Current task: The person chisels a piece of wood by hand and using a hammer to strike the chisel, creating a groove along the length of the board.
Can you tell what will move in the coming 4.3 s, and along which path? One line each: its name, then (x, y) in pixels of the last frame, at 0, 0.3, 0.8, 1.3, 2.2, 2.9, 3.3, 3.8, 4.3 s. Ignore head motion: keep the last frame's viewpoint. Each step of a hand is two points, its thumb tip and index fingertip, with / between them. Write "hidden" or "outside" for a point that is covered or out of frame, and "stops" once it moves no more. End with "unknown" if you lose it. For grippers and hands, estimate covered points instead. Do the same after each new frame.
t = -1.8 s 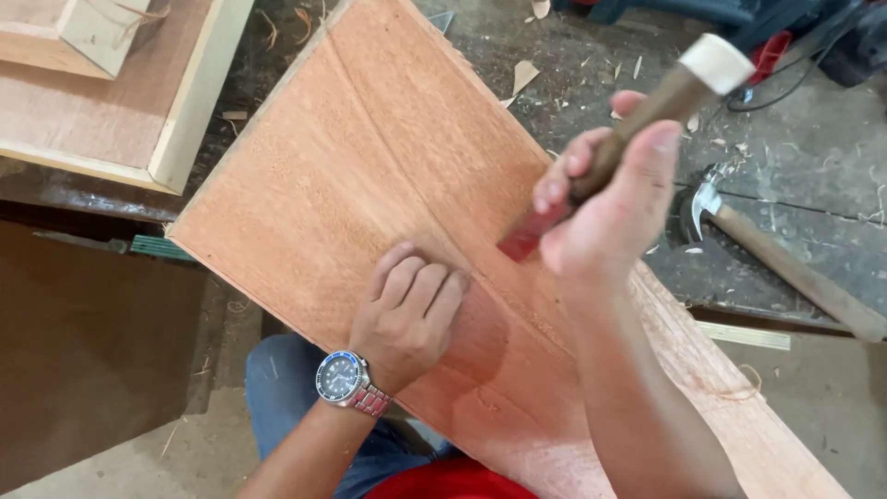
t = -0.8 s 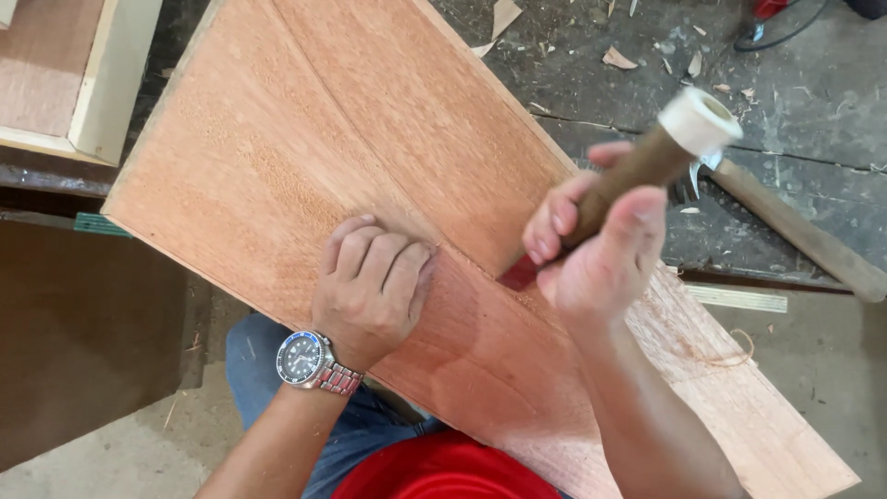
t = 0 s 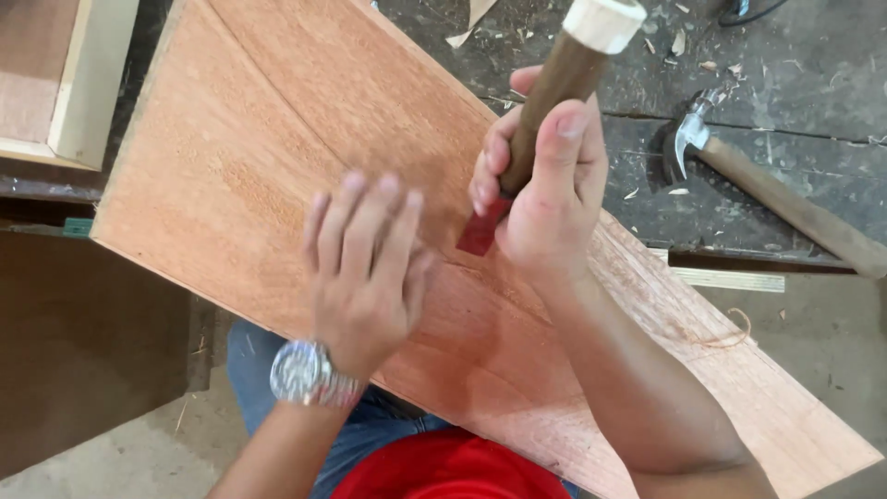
wide wooden board: (443, 236) (423, 238) (408, 236) (425, 225) (403, 234) (405, 233) (402, 233) (400, 238) (410, 241)
chisel with white-capped wooden handle: (543, 118) (540, 142) (570, 173) (721, 168) (522, 143) (563, 178) (614, 218) (726, 225) (630, 222)
left hand: (427, 247)/(411, 194) (456, 233)/(396, 150) (448, 219)/(391, 145) (482, 375)/(496, 334) (457, 231)/(387, 148) (467, 237)/(383, 145) (462, 238)/(380, 146) (477, 299)/(438, 220) (488, 297)/(472, 254)
right hand: (588, 115)/(529, 95) (573, 155)/(517, 129) (602, 196)/(546, 162) (780, 179)/(680, 154) (558, 153)/(504, 126) (598, 206)/(540, 168) (646, 247)/(587, 202) (798, 250)/(697, 204) (666, 247)/(598, 206)

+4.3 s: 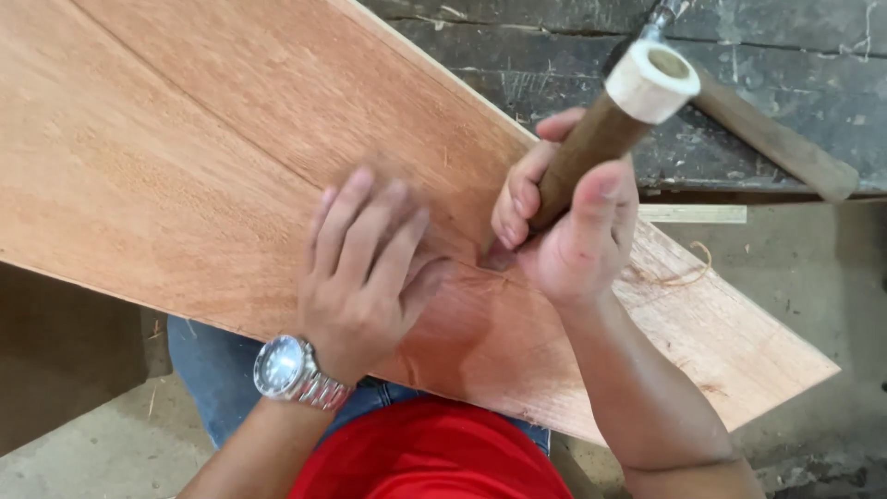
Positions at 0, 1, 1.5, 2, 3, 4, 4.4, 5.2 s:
wide wooden board: (346, 201) (359, 215) (372, 221) (371, 223) (382, 224) (394, 229) (373, 228) (365, 234)
chisel with white-capped wooden handle: (582, 155) (658, 234) (609, 197) (626, 227) (613, 218) (644, 223) (675, 262) (659, 233)
left hand: (443, 255)/(418, 209) (502, 252)/(433, 148) (522, 267)/(489, 161) (536, 283)/(486, 153) (534, 285)/(481, 158) (481, 268)/(475, 215) (478, 257)/(469, 200) (475, 257)/(461, 200)
right hand: (619, 181)/(550, 140) (692, 277)/(616, 211) (645, 233)/(570, 180) (660, 262)/(580, 205) (652, 243)/(572, 201) (684, 254)/(600, 209) (715, 291)/(638, 234) (708, 258)/(618, 214)

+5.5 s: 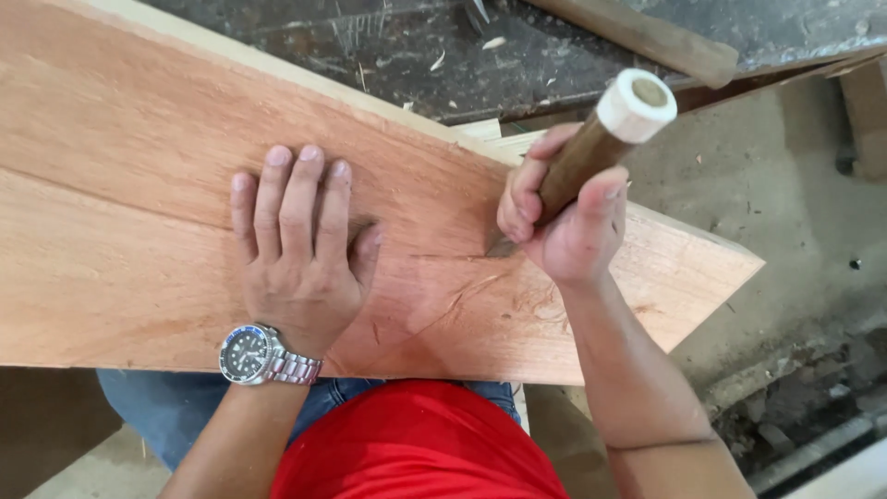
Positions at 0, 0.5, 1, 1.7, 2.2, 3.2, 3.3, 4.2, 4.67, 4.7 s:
wide wooden board: (263, 229) (246, 221) (301, 190) (324, 169) (325, 167) (331, 169) (323, 173) (292, 182) stops
chisel with white-capped wooden handle: (578, 164) (420, 389) (357, 363) (405, 293) (419, 268) (457, 267) (469, 260) (595, 125) (718, 115) (717, 118)
left hand: (378, 218)/(341, 166) (405, 222)/(359, 164) (388, 241)/(367, 197) (399, 249)/(349, 208) (401, 254)/(341, 212) (392, 262)/(333, 212) (392, 264)/(331, 213) (462, 331)/(449, 315) (477, 251)/(480, 220) (477, 252)/(480, 225)
right hand: (616, 191)/(539, 161) (424, 443)/(396, 358) (346, 445)/(332, 374) (365, 395)/(359, 367) (386, 383)/(365, 373) (433, 381)/(457, 355) (452, 383)/(448, 357) (652, 124)/(546, 144) (810, 106)/(695, 121) (807, 110)/(696, 123)

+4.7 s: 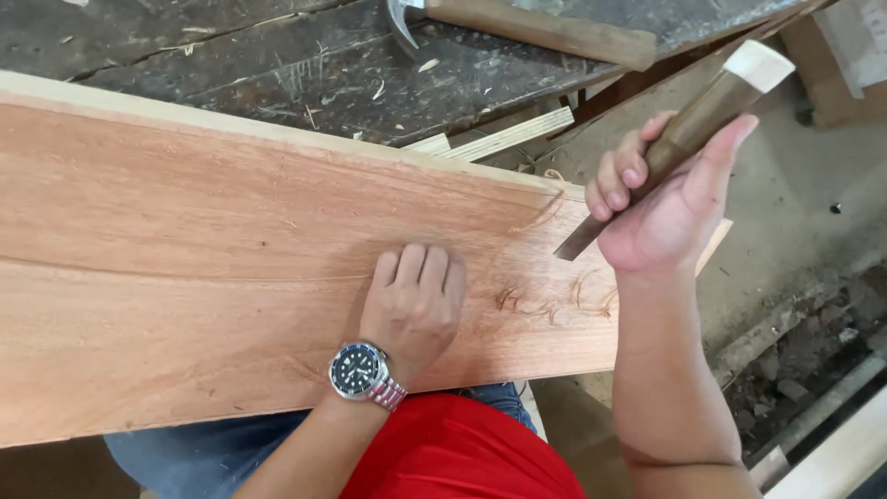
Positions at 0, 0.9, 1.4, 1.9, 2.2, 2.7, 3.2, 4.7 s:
wide wooden board: (256, 270) (256, 270) (256, 270) (256, 270) (256, 270) (243, 234) (219, 224) (306, 196)
chisel with white-capped wooden handle: (675, 147) (738, 129) (791, 150) (700, 181) (656, 167) (624, 59) (561, 74) (650, 198)
left hand: (454, 296)/(455, 268) (494, 327)/(503, 259) (523, 305)/(537, 228) (342, 197)/(267, 89) (73, 190)/outside outside (57, 296)/outside (395, 339)/(369, 287)
right hand: (762, 135)/(655, 154) (843, 122)/(724, 128) outside/(805, 125) (733, 45)/(695, 59) (702, 52)/(674, 60) (701, 0)/(621, 52) outside/(568, 18) (616, 175)/(618, 172)

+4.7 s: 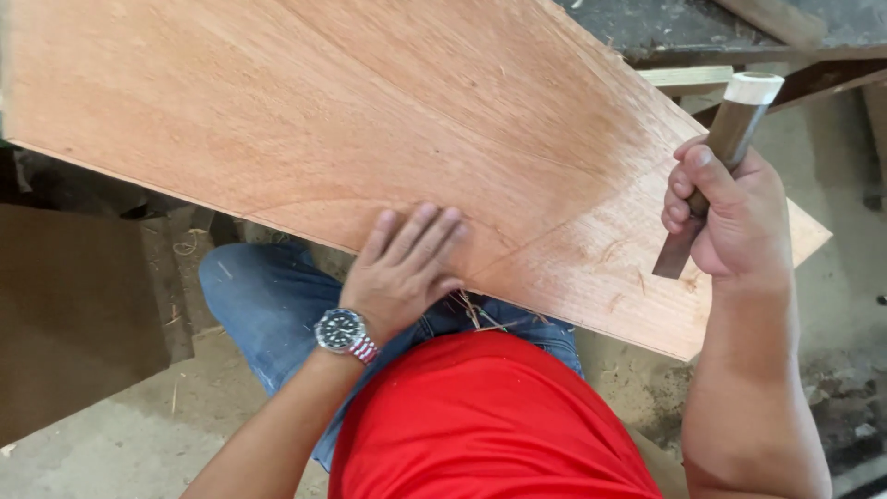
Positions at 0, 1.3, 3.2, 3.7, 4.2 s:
wide wooden board: (402, 146) (385, 193) (390, 166) (405, 224) (433, 254)
chisel with white-capped wooden handle: (714, 173) (590, 304) (778, 293) (761, 334) (874, 301)
left hand: (461, 279)/(457, 221) (491, 359)/(518, 312) (4, 139)/outside outside/(5, 46) outside
right hand: (694, 151)/(689, 155) (586, 314)/(592, 293) (760, 262)/(747, 295) (777, 294)/(762, 317) outside/(864, 273)

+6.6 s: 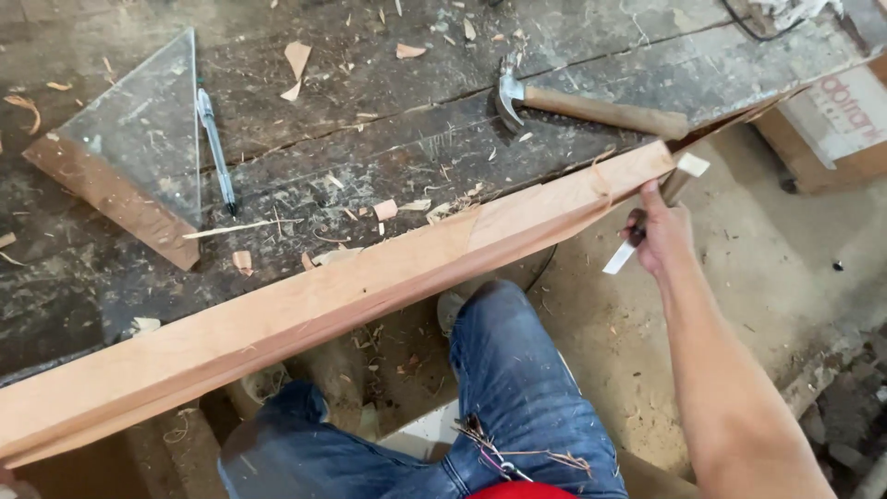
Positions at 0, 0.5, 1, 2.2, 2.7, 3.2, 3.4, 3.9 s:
wide wooden board: (353, 298) (335, 298) (344, 302) (339, 269) stops
chisel with white-capped wooden handle: (657, 212) (652, 216) (609, 217) (453, 217) (247, 209) (257, 211) (252, 213) (279, 209)
claw hammer with wooden handle: (585, 109) (585, 109) (585, 109) (585, 109) (508, 113) (553, 44) (591, 40) (527, 57)
right hand: (651, 181)/(643, 193) (654, 182)/(640, 191) (599, 191)/(595, 205) (432, 237)/(443, 193) (479, 123)/(485, 91) (524, 67)/(543, 61) (552, 60)/(566, 63) (491, 94)/(513, 71)

